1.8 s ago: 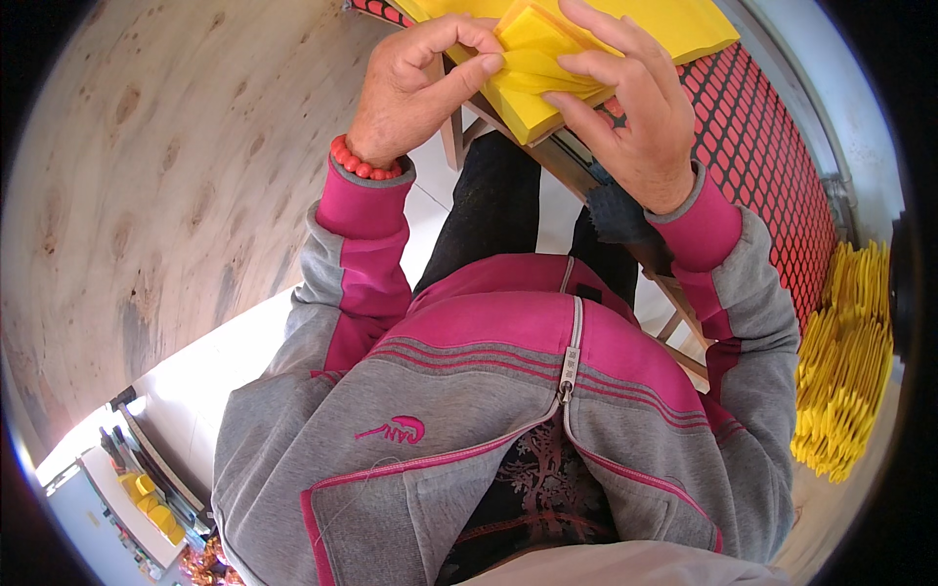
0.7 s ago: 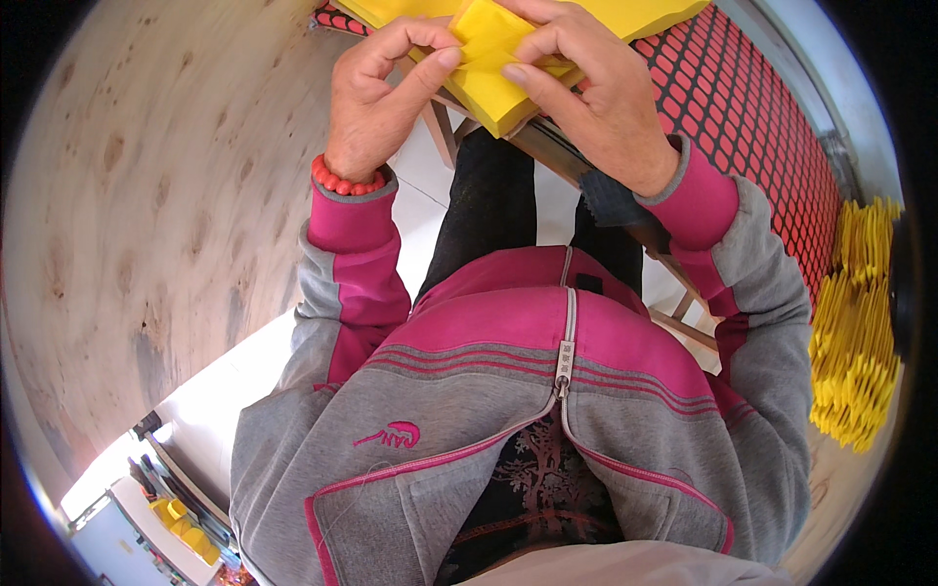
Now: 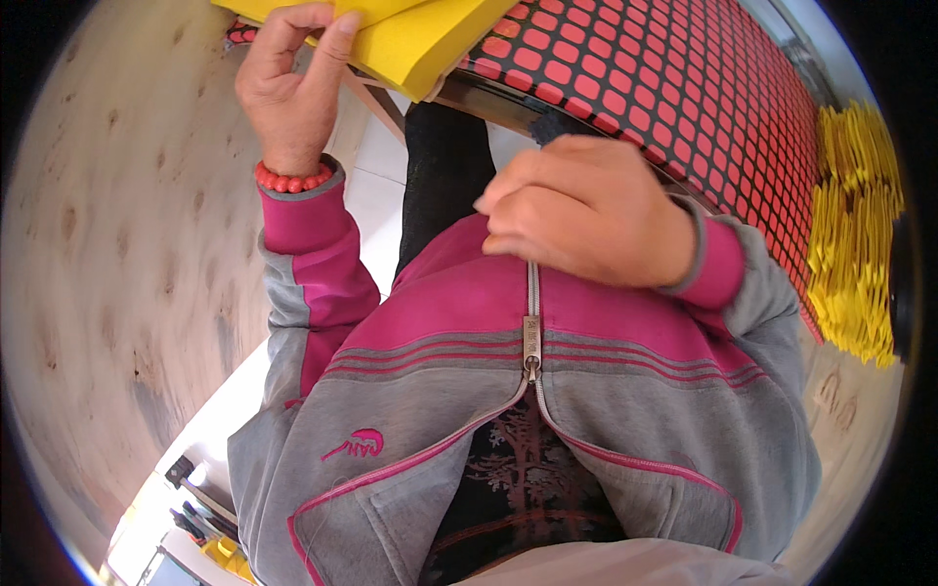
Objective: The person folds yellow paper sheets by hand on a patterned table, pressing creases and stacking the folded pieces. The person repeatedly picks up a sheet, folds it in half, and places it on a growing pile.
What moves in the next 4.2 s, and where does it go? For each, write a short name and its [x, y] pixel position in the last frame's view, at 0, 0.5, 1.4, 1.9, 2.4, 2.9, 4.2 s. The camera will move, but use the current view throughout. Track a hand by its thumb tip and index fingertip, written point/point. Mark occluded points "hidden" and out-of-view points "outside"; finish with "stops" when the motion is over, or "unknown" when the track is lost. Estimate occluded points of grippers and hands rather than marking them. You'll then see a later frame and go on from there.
thin bunch of yellow paper sheets: [388, 6] outside outside outside outside outside outside
left hand: [334, 28]/[322, 20] [343, 30]/[349, 24] [337, 35]/[371, 24] [341, 60]/[363, 35] [356, 39]/[352, 30] [351, 47]/[351, 34] [351, 40]/[344, 31]
right hand: [522, 237]/[522, 225] [587, 157]/[587, 149] [428, 60]/[417, 50] [428, 43]/[424, 30] [419, 42]/[424, 12] [423, 45]/[426, 22] [416, 42]/[424, 14]

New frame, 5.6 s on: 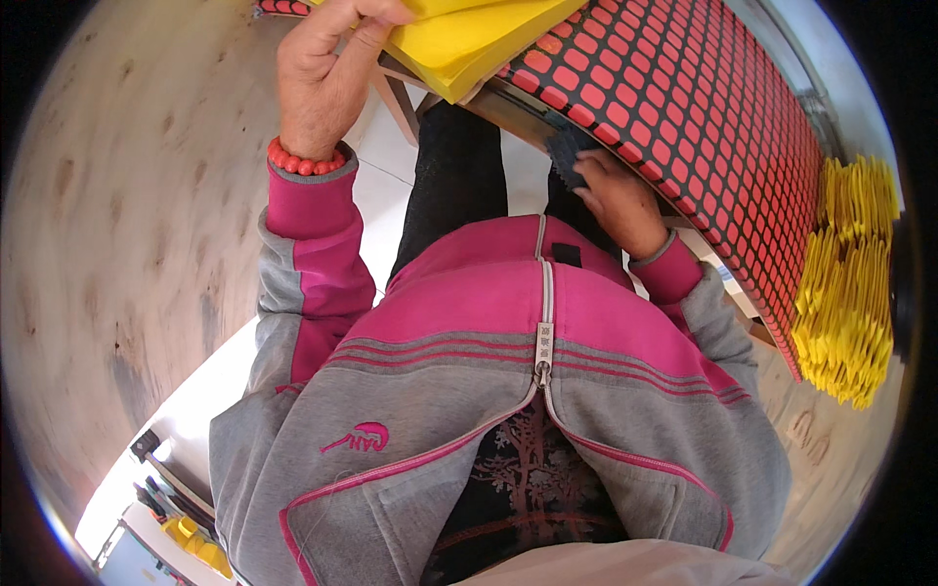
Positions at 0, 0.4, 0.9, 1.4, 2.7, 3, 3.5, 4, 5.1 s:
thin bunch of yellow paper sheets: [447, 4] outside outside outside outside outside stops
left hand: [376, 23]/[387, 13] [396, 28]/[421, 12] [395, 22]/[424, 20] [391, 45]/[413, 32] [397, 36]/[394, 20] [383, 24]/[382, 12] [401, 43]/[400, 27] [383, 25]/[379, 15] [385, 50]/[398, 38]
right hand: [584, 188]/[582, 170] [600, 175]/[603, 161] [552, 129]/[567, 99] [474, 55]/[475, 35] [481, 41]/[490, 18] [478, 50]/[480, 29] [478, 46]/[488, 23] [481, 53]/[487, 32] [473, 47]/[484, 28]

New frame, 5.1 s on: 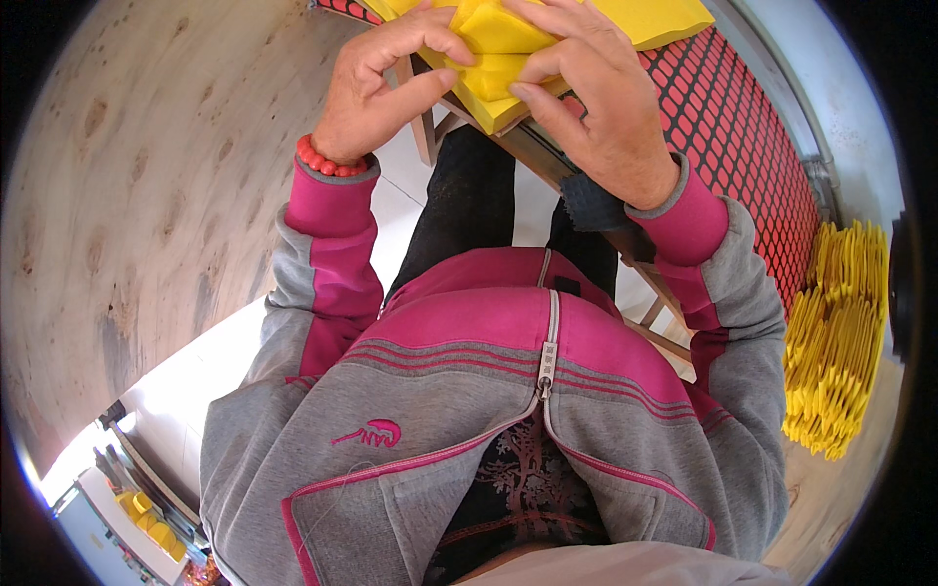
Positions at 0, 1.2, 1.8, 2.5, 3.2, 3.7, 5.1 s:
thin bunch of yellow paper sheets: [506, 18] outside [542, 10] [531, 9] [539, 12] stops
left hand: [437, 71]/[453, 62] [454, 53]/[463, 56] [449, 48]/[479, 50] [447, 57]/[474, 50] [451, 56]/[457, 48] [456, 58]/[464, 49] [476, 43]/[463, 32]
right hand: [523, 86]/[538, 72] [587, 221]/[590, 212] [563, 254]/[577, 241] [529, 90]/[537, 73] [537, 92]/[549, 73] [537, 98]/[545, 76] [590, 217]/[594, 210]

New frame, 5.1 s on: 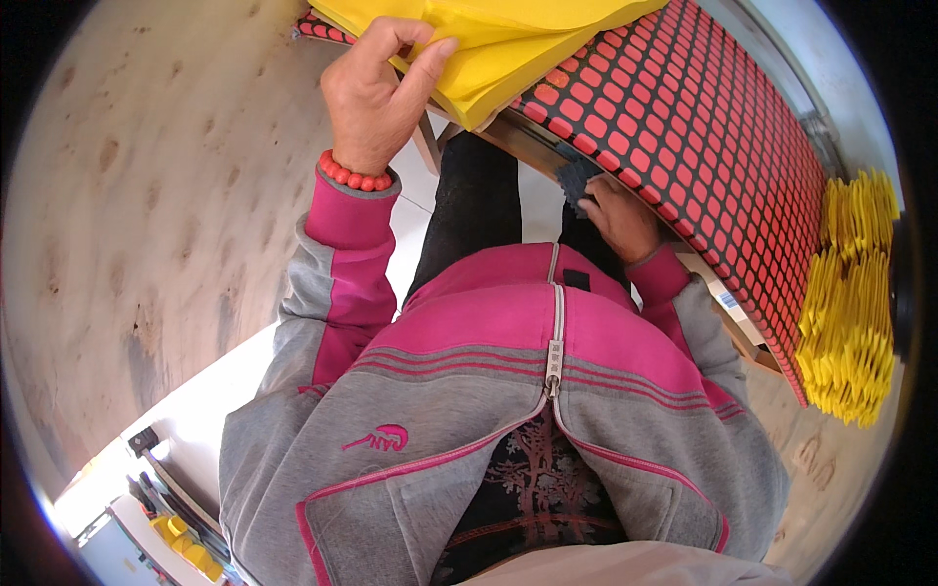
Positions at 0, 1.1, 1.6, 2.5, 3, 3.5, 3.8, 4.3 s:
thin bunch of yellow paper sheets: [491, 12] [491, 2] [486, 6] [479, 8] [472, 12] [467, 7] [477, 0] outside
left hand: [441, 48]/[427, 40] [414, 51]/[449, 43] [424, 73]/[441, 63] [430, 62]/[426, 56] [429, 62]/[426, 56] [446, 72]/[434, 47] [450, 61]/[436, 20] [438, 67]/[475, 28]
right hand: [592, 204]/[595, 196] [494, 90]/[488, 68] [490, 85]/[492, 68] [502, 78]/[502, 63] [493, 76]/[500, 64] [496, 70]/[502, 50] [563, 66]/[577, 40] [652, 120]/[670, 96]

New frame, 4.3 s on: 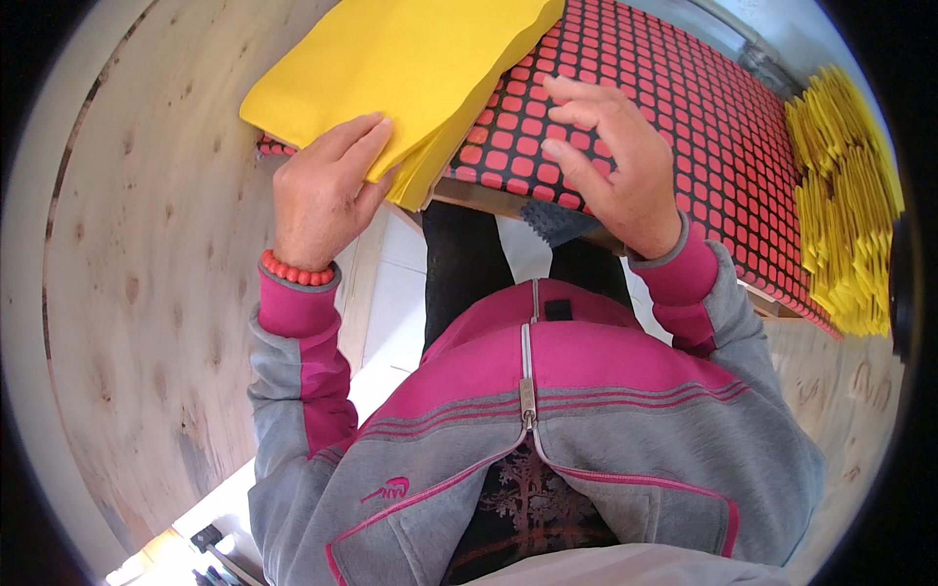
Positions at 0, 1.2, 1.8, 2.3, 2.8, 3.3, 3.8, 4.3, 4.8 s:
thin bunch of yellow paper sheets: [403, 59] [595, 90] [669, 143] [664, 146] [675, 145] [675, 140] [689, 142] stops
left hand: [372, 166]/[386, 125] [684, 208]/[692, 198] [667, 102]/[661, 71] [662, 114]/[647, 60] [669, 130]/[662, 82] [669, 128]/[662, 84] [667, 132]/[662, 93] stops
right hand: [558, 145]/[561, 117] [670, 72]/[653, 68] [720, 104]/[711, 99] [715, 79]/[718, 83] [727, 90]/[731, 99] [726, 94]/[733, 110] [749, 110]/[743, 118] [744, 125]/[746, 120] [755, 130]/[757, 128]

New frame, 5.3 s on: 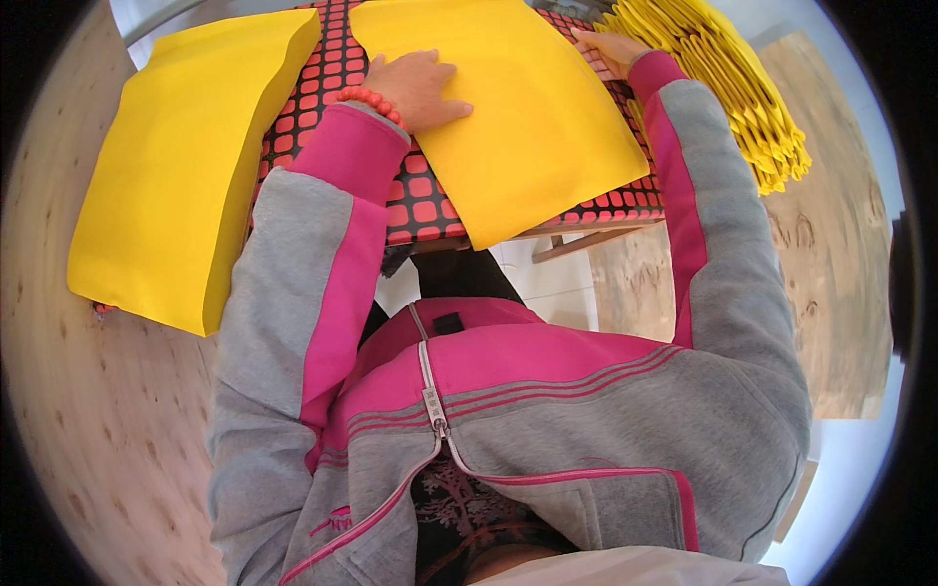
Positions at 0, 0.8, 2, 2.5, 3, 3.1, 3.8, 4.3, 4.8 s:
thin bunch of yellow paper sheets: [495, 105] [494, 104] [474, 78] [496, 121] [518, 130] [505, 126] [492, 100] stops
left hand: [460, 106]/[442, 77] [454, 108]/[438, 77] [478, 139]/[448, 91] [473, 178]/[469, 175] [455, 189]/[454, 189] [436, 190]/[439, 189] [339, 118]/[338, 110] [332, 117]/[317, 131] [328, 117]/[318, 128]
right hand: [566, 35]/[564, 52] [537, 44]/[556, 38] [565, 67]/[557, 63] [583, 158]/[561, 156] [550, 214]/[551, 175] [574, 204]/[569, 171] [615, 129]/[609, 125] [607, 120]/[614, 121] [602, 117]/[613, 108]

